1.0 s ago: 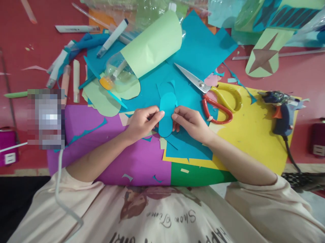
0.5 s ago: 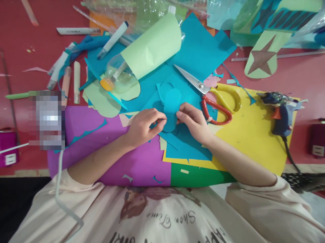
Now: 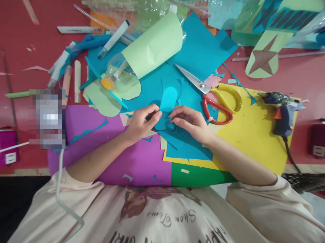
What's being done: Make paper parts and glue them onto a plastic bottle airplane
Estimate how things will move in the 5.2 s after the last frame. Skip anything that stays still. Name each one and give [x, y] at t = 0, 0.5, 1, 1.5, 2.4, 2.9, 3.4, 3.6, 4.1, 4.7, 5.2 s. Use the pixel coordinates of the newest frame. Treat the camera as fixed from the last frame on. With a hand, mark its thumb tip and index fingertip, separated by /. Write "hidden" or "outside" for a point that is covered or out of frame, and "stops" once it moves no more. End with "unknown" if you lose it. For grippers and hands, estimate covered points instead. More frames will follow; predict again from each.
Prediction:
teal oval paper cutouts: [166, 109] [167, 115] [168, 117] [168, 114] [167, 113] [165, 120] [166, 123] [166, 123] [166, 123] [166, 122] [167, 124]
left hand: [162, 113]/[154, 120] [166, 117]/[154, 124] [168, 119]/[157, 125] [163, 110]/[155, 123] [165, 117]/[167, 114] [165, 114]/[159, 117] [167, 121]/[166, 109] [166, 121]/[166, 109] [166, 119]/[166, 109] [166, 120]/[166, 109] [170, 124]/[151, 129]
right hand: [173, 118]/[171, 119] [169, 120]/[175, 120] [166, 120]/[176, 124] [166, 125]/[174, 126] [166, 126]/[176, 131] [168, 126]/[171, 120] [173, 114]/[178, 119] [173, 114]/[179, 118] [175, 112]/[180, 119] stops

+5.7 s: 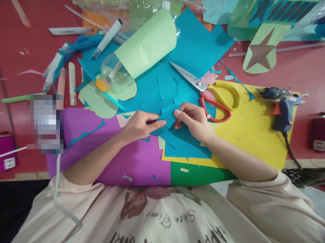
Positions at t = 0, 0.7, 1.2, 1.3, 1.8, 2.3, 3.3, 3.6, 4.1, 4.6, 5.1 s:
left hand: [166, 122]/[144, 126] [166, 121]/[144, 126] [165, 117]/[144, 125] [164, 117]/[144, 125] [163, 118]/[146, 128] [163, 115]/[151, 128] [159, 110]/[150, 125] [161, 110]/[145, 124] [165, 119]/[154, 126] [162, 118]/[151, 125] [162, 118]/[149, 126]
right hand: [173, 110]/[178, 118] [174, 110]/[178, 118] [167, 118]/[175, 121] [163, 124]/[173, 124] [165, 120]/[174, 122] [163, 125]/[176, 129] [160, 123]/[174, 127] [161, 124]/[174, 129] [166, 120]/[177, 128] [161, 126]/[174, 129] [161, 123]/[174, 127]

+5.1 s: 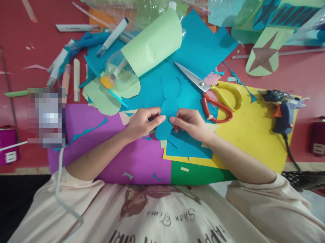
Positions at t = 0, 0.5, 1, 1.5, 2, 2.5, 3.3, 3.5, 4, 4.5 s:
left hand: [165, 116]/[152, 124] [165, 116]/[153, 124] [165, 116]/[154, 125] [167, 117]/[153, 125] [173, 121]/[151, 124] [172, 119]/[152, 124] [166, 115]/[149, 122] stops
right hand: [165, 121]/[177, 126] [165, 120]/[177, 125] [163, 121]/[179, 125] [164, 121]/[178, 127] [167, 117]/[177, 123] [169, 116]/[176, 121] [167, 118]/[174, 125] [167, 117]/[173, 125] [165, 121]/[176, 124] [164, 120]/[177, 122]

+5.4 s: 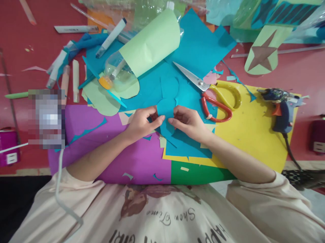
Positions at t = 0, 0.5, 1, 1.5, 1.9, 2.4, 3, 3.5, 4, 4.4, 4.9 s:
left hand: [166, 117]/[155, 122] [165, 119]/[166, 119] [164, 119]/[169, 118] [163, 116]/[154, 121] [165, 115]/[155, 123] [166, 114]/[153, 122] [167, 112]/[152, 122] [165, 115]/[159, 105] [166, 119]/[171, 115] stops
right hand: [163, 120]/[174, 122] [165, 120]/[172, 121] [167, 118]/[173, 120] [164, 122]/[174, 123] [165, 122]/[171, 125] [167, 123]/[167, 119] [166, 119]/[173, 113] [167, 117]/[174, 119] [168, 117]/[173, 119] [172, 114]/[173, 120] [169, 118]/[174, 118]

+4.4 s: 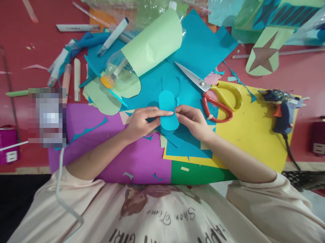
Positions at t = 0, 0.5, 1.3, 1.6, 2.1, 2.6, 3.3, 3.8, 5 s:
left hand: [165, 117]/[173, 115] [163, 117]/[172, 114] [167, 117]/[162, 98] [167, 116]/[161, 96] [165, 114]/[155, 123] [164, 115]/[154, 125] [166, 120]/[157, 126] [162, 115]/[155, 122] [166, 116]/[157, 119]
right hand: [174, 113]/[174, 119] [171, 117]/[175, 118] [170, 118]/[174, 119] [171, 116]/[175, 118] [167, 117]/[175, 118] [166, 118]/[177, 121] [164, 121]/[178, 126] [167, 116]/[176, 119] [167, 119]/[178, 121]

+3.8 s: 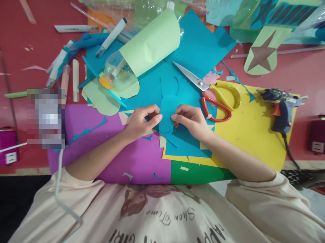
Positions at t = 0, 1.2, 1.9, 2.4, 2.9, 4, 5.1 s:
teal oval paper cutouts: [168, 115] [168, 114] [168, 118] [170, 124] [168, 124] [167, 118] [167, 117]
left hand: [161, 115]/[154, 122] [165, 116]/[156, 120] [165, 120]/[168, 118] [166, 123]/[169, 121] [165, 121]/[168, 121] [166, 119]/[167, 115] [165, 117]/[166, 116]

